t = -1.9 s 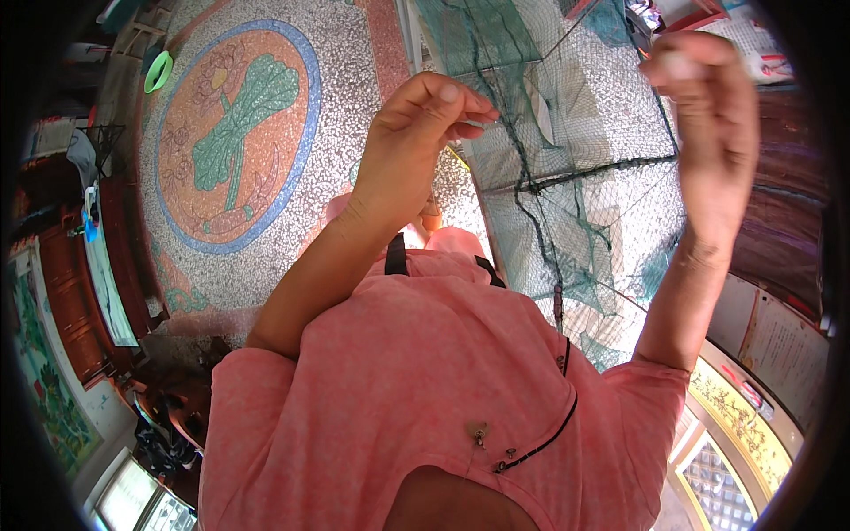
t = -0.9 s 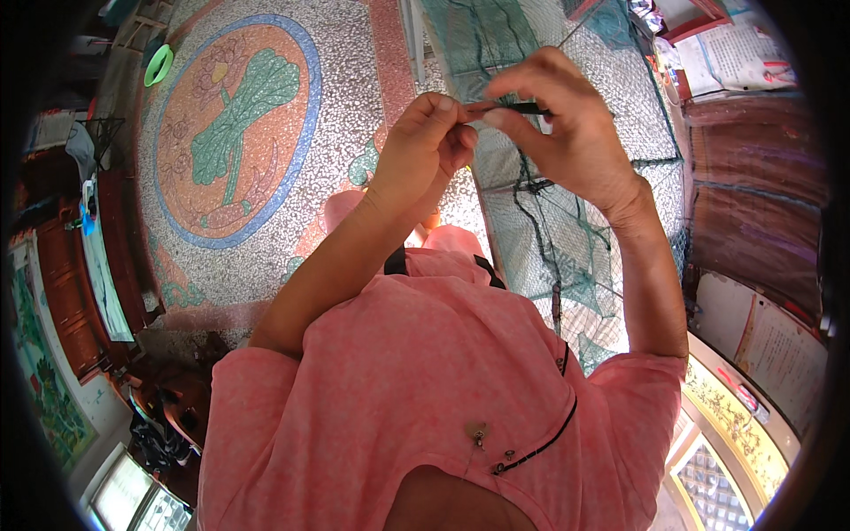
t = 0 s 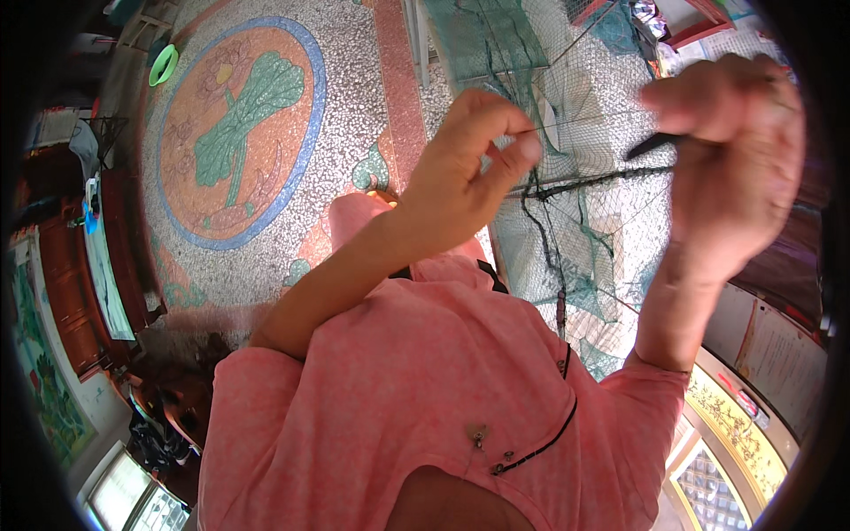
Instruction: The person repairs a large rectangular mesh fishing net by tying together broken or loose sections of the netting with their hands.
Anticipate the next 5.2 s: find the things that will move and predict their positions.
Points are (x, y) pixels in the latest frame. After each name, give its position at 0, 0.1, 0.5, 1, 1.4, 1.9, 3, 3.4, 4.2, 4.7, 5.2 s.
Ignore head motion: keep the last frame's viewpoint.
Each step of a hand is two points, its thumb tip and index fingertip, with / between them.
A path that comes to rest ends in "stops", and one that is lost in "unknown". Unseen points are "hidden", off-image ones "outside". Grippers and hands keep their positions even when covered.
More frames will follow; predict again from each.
dark green netting needle: (671, 135) (720, 136) (720, 133) (720, 130) (720, 128) (569, 104) (705, 128) (769, 156) (567, 92) (559, 93) (538, 93)
left hand: (536, 161)/(529, 139) (513, 134)/(512, 131) (471, 91)/(483, 109) (481, 87)/(491, 106) (450, 79)/(465, 88) (451, 83)/(460, 101) (474, 107)/(475, 111) (530, 163)/(548, 138) (441, 74)/(450, 90) (449, 85)/(456, 107) (440, 90)/(447, 103)

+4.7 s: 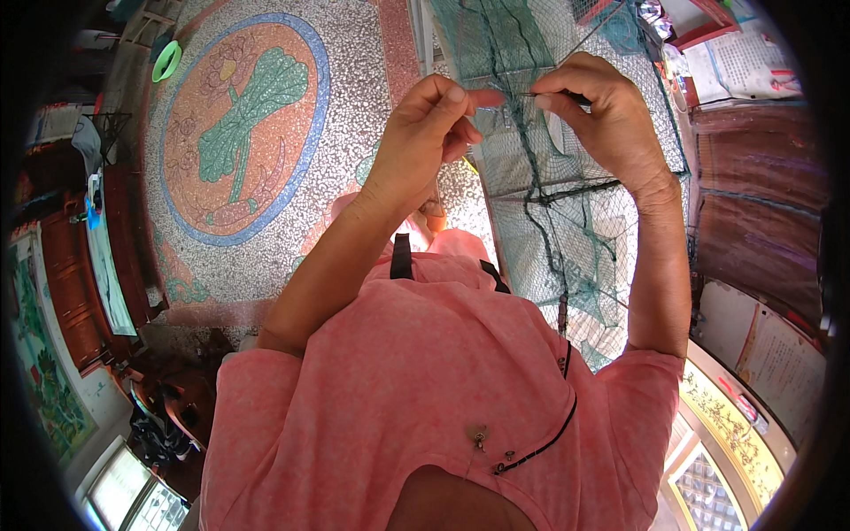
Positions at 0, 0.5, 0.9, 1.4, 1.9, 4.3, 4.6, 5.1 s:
dark green netting needle: (571, 97) (551, 96) (520, 101) hidden hidden (789, 164) (568, 87) (575, 94)
left hand: (459, 85)/(465, 107) (450, 88)/(457, 103) (457, 99)/(466, 105) (536, 137)/(536, 112) (448, 50)/(459, 67) (461, 23)/(474, 48) (457, 9)/(471, 36) (483, 14)/(482, 40)
right hand: (546, 100)/(543, 90) (526, 97)/(524, 78) (484, 99)/(488, 88) unknown

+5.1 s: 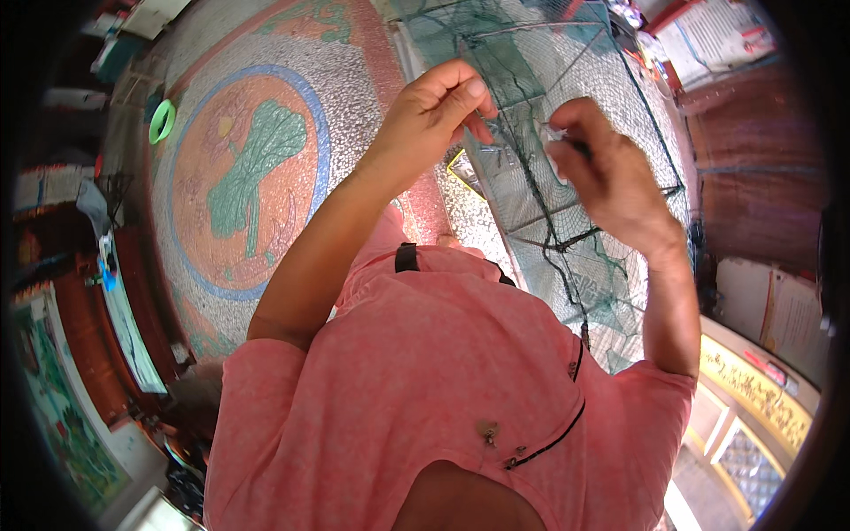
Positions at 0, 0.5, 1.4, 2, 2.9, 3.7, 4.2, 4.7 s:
dark green netting needle: (576, 145) (621, 229) (527, 190) (537, 140) (544, 200) (659, 183) (657, 198) (660, 185)
left hand: (486, 81)/(487, 105) (565, 106)/(548, 115) (557, 156)/(552, 159) (571, 102)/(561, 115) (507, 129)/(516, 139) (486, 162)/(483, 153) (479, 161)/(478, 153) (487, 121)/(504, 118)
right hand: (560, 149)/(567, 130) (598, 224)/(597, 196) (519, 178)/(528, 183) (551, 118)/(557, 126) (581, 163)/(546, 174) (657, 140)/(631, 159) (631, 151)/(627, 162) (639, 140)/(637, 156)

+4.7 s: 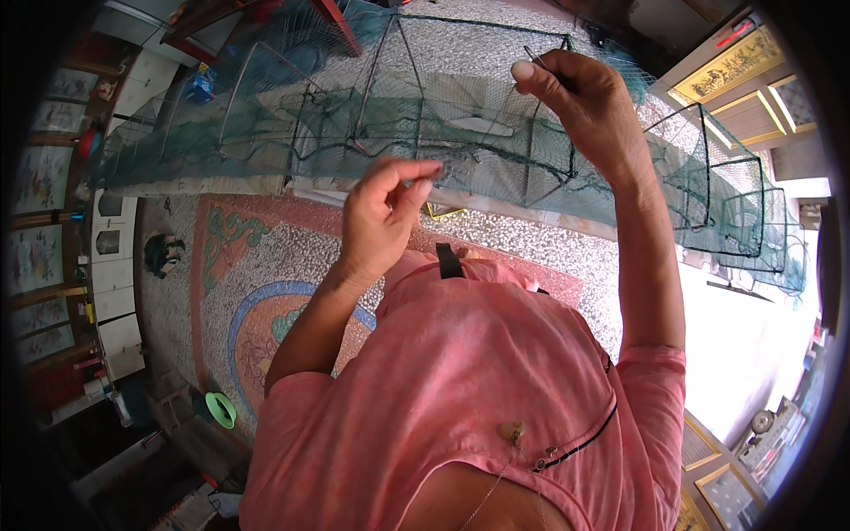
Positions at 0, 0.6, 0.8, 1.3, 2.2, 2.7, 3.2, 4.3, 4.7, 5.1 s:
dark green netting needle: (560, 78) (558, 82) (553, 83) (565, 108) (559, 7) (376, 41) outside (512, 195) (482, 177) (493, 142)
small metal net weight: (437, 174) (477, 145) (479, 149) (479, 165) (486, 161) (486, 156) hidden (493, 171) stops
left hand: (428, 183)/(433, 167) (462, 144)/(471, 141) (465, 146)/(473, 143) (464, 164)/(475, 159) (475, 158)/(476, 153) (478, 155)/(482, 152) (487, 162)/(487, 157) (485, 148)/(479, 154) (479, 149)/(471, 156) (481, 152)/(470, 161)
right hand: (516, 76)/(525, 80) (515, 79)/(520, 85) (511, 81)/(518, 90) (535, 75)/(520, 71) unknown

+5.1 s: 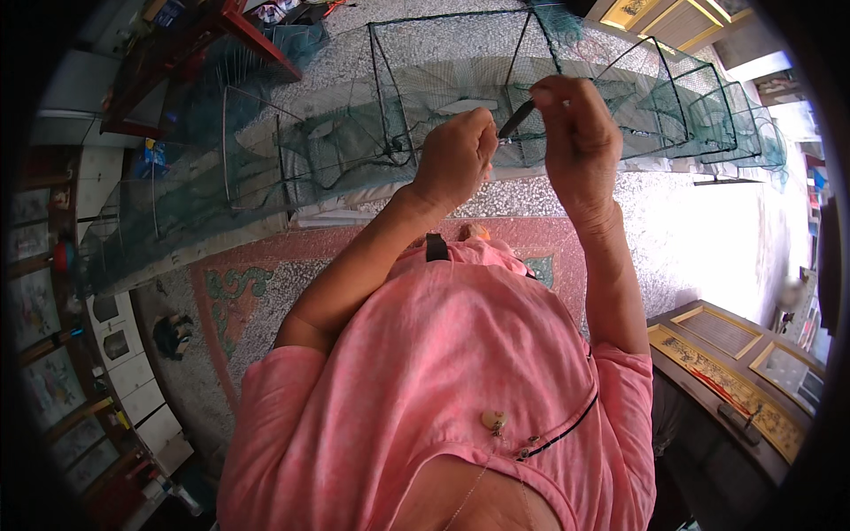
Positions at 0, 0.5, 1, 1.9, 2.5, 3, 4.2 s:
dark green netting needle: (518, 117) (501, 191) (470, 299) (566, 23) (488, 71) (484, 94) (552, 89)
left hand: (494, 128)/(484, 139) (501, 147)/(503, 141) (497, 149)/(499, 140) (456, 169)/(467, 174) (452, 171)/(462, 174) (450, 173)/(462, 176) (467, 152)/(466, 135)
right hand: (543, 96)/(542, 93) (430, 276)/(433, 263) (379, 420)/(363, 407) outside (486, 120)/(480, 119) (485, 129)/(476, 126) (567, 86)/(543, 69)

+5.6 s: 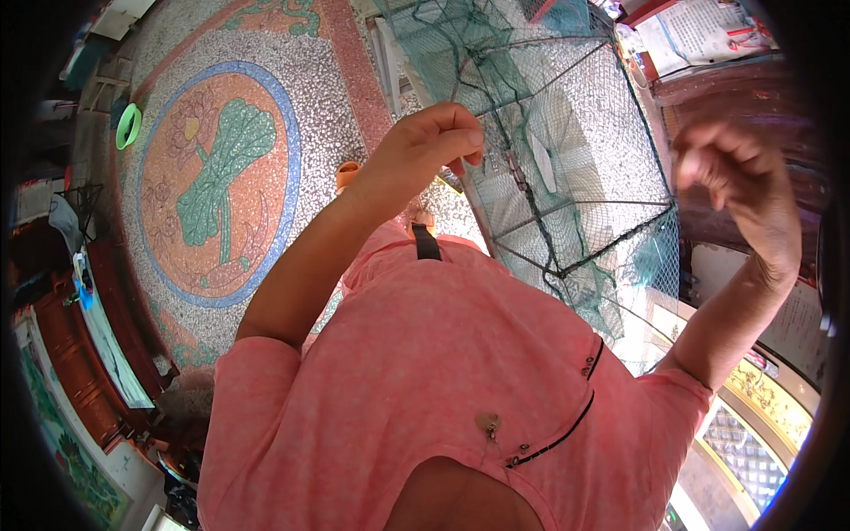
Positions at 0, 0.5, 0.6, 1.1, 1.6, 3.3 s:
dark green netting needle: hidden hidden hidden (573, 143) (531, 150) hidden
left hand: (478, 142)/(485, 149) (460, 113)/(463, 125) (465, 118)/(467, 129) (473, 135)/(474, 151) (481, 148)/(479, 150) (478, 113)/(486, 120)
right hand: (694, 141)/(687, 136) (613, 159)/(612, 142) (576, 161)/(570, 147) (539, 152)/(535, 142) (498, 163)/(494, 147) (720, 70)/(720, 49)

